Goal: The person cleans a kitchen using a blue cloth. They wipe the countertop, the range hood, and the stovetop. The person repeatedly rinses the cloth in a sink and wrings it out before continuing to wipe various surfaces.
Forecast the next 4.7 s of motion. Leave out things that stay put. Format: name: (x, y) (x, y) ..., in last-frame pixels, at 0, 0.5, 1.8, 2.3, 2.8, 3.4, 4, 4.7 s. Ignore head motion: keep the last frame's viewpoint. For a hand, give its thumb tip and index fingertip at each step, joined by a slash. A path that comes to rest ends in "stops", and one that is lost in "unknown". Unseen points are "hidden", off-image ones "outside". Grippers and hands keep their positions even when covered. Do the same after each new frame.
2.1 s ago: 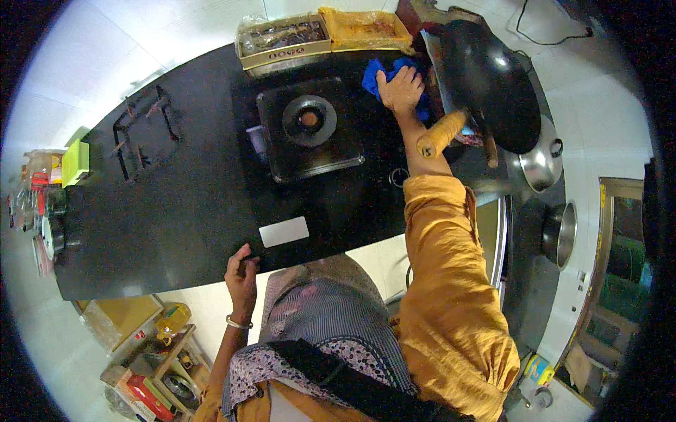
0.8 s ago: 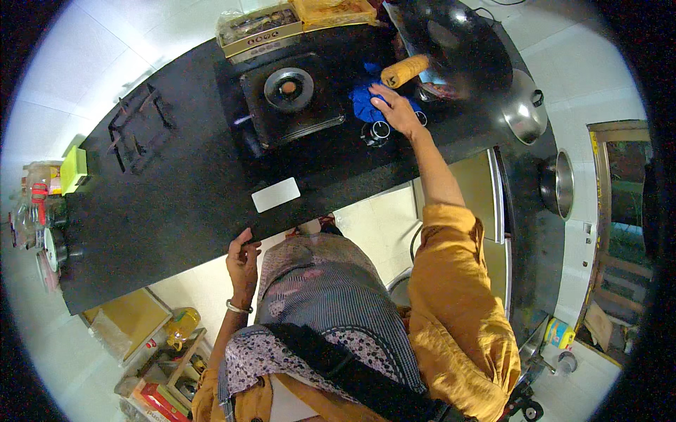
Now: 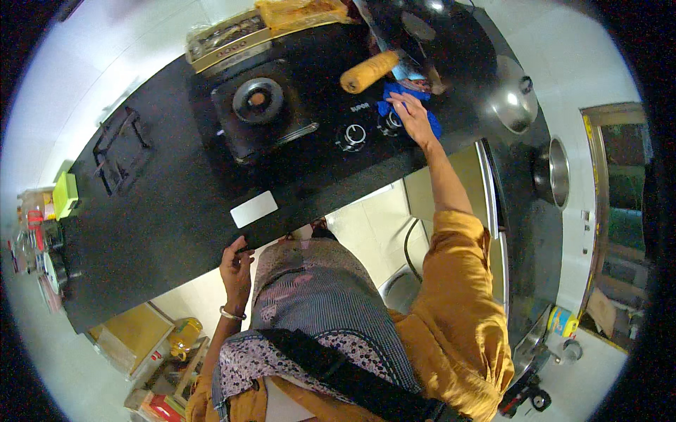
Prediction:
blue cleaning cloth: (408, 108) (474, 126) (389, 107) (296, 137) (233, 173) (213, 92) (198, 109) (191, 112)
left hand: (246, 253)/(242, 239) (243, 247)/(242, 235) (214, 252)/(212, 237) (217, 249)/(216, 235) (204, 260)/(199, 246) (193, 279)/(186, 268) (191, 278)/(185, 268) (200, 288)/(192, 277)
right hand: (398, 103)/(394, 99) (448, 95)/(456, 91) (380, 116)/(389, 105) (294, 154)/(301, 134) (243, 196)/(233, 172) (224, 85)/(229, 75) (198, 111)/(192, 92) (190, 119)/(186, 100)

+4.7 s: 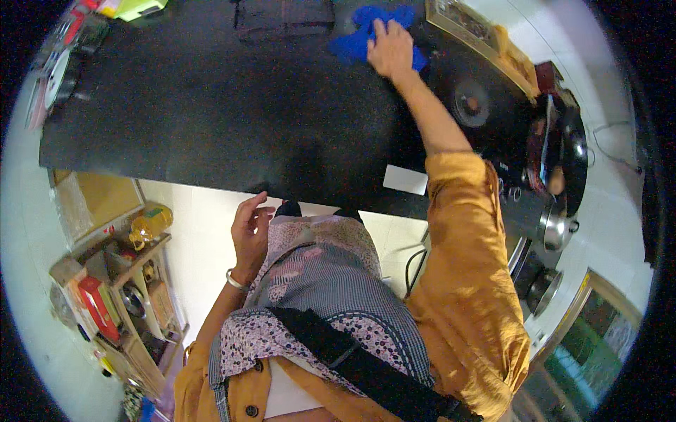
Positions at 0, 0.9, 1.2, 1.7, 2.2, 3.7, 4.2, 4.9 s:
blue cleaning cloth: (375, 37) (334, 176) (383, 184) (439, 188) (454, 197) (423, 352) (344, 399) (337, 419)
left hand: (266, 212)/(264, 194) (276, 185)/(284, 172) (294, 196)/(305, 186) (280, 202)/(290, 192) (336, 207)/(345, 201) (457, 311)/(460, 311) (343, 392)/(347, 392) (351, 421)/(351, 421)
right hand: (369, 41)/(381, 24) (325, 206)/(326, 185) (362, 199)/(367, 178) (416, 199)/(426, 178) (450, 208)/(457, 192) (432, 356)/(431, 350) (345, 405)/(347, 400) (329, 419)/(332, 414)

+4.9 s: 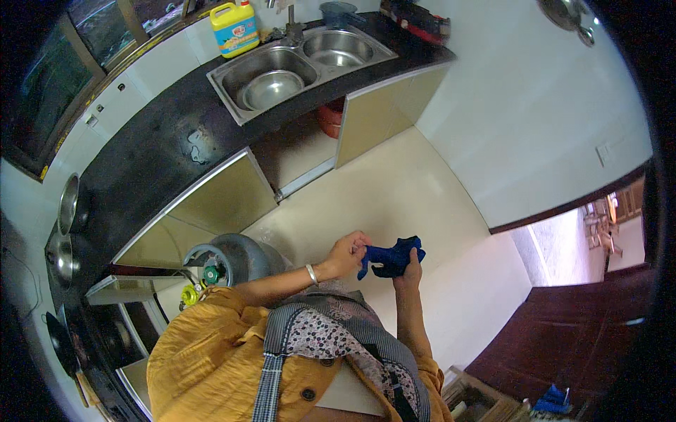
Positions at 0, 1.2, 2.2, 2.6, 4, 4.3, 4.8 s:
blue cleaning cloth: (391, 257) (271, 87) (272, 86) (277, 102) (268, 102) (266, 93) (271, 108)
left hand: (366, 250)/(367, 246) (260, 96)/(256, 94) (264, 96)/(263, 94) (272, 100)/(270, 105) (259, 100)/(266, 108) (255, 91)/(266, 91) (259, 106)/(266, 114)
right hand: (414, 248)/(404, 244) (295, 81)/(294, 81) (270, 74)/(276, 76) (277, 110)/(276, 107) (273, 106)/(272, 102) (256, 87)/(259, 87) (271, 105)/(271, 100)

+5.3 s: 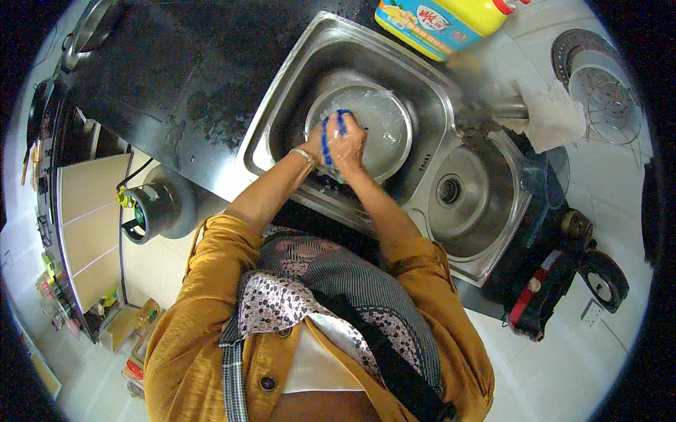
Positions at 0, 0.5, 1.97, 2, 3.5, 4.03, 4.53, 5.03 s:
blue cleaning cloth: (332, 137) (339, 135) (358, 127) (361, 126) (350, 122) (355, 138) (354, 144) (358, 134)
left hand: (333, 122)/(342, 128) (331, 116)/(340, 129) (322, 90)/(325, 100) (321, 87)/(325, 97) (335, 136)/(338, 121) (341, 119)/(362, 134) (361, 120)/(367, 139) (368, 160)/(365, 151)
right hand: (332, 116)/(337, 121) (341, 126)/(346, 123) (396, 124)/(403, 117) (402, 124)/(409, 118) (371, 129)/(376, 121) (338, 152)/(347, 140) (366, 112)/(359, 111) (380, 101)/(373, 109)

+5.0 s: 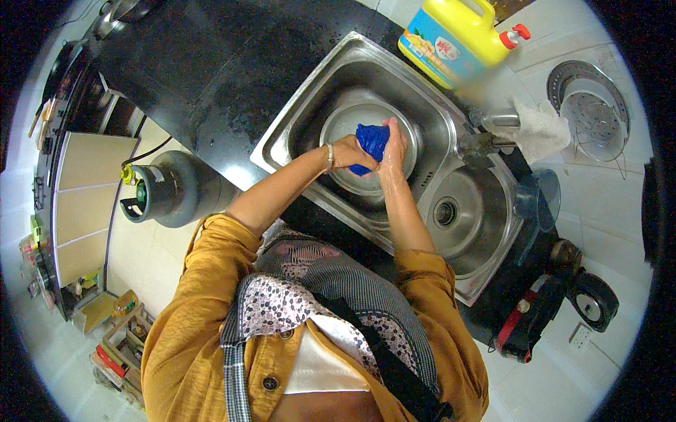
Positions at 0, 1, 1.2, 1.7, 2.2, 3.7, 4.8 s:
left hand: (378, 168)/(375, 161) (373, 161)/(357, 147) (380, 148)/(381, 162) (392, 154)/(392, 163) (373, 167)/(365, 165) (376, 182)/(368, 186) (385, 166)/(381, 159)
right hand: (393, 118)/(386, 125) (369, 125)/(367, 123) (410, 123)/(378, 113) (380, 117)/(369, 110) (369, 128)/(364, 129) (344, 138)/(346, 146) (349, 134)/(354, 140)

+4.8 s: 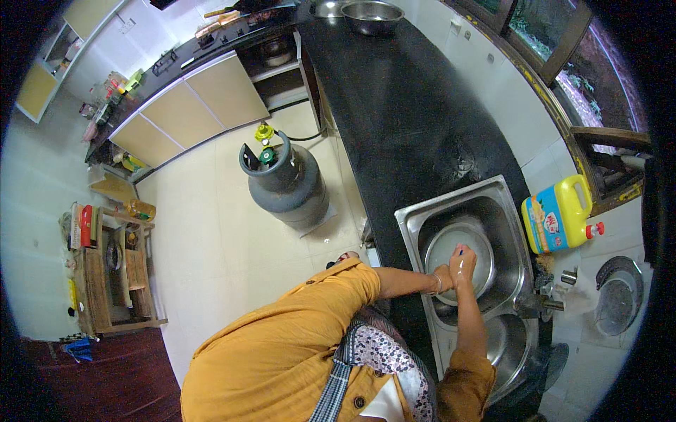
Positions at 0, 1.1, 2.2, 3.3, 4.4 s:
blue cleaning cloth: (462, 254) (469, 263) (179, 305) (160, 228) (138, 125)
left hand: (459, 284)/(458, 277) (465, 281)/(464, 253) (157, 300)/(161, 296) (146, 232)/(151, 233) (127, 141)/(126, 140)
right hand: (459, 244)/(457, 251) (488, 253)/(478, 249) (172, 275)/(174, 277) (155, 202)/(156, 206) (153, 106)/(155, 110)

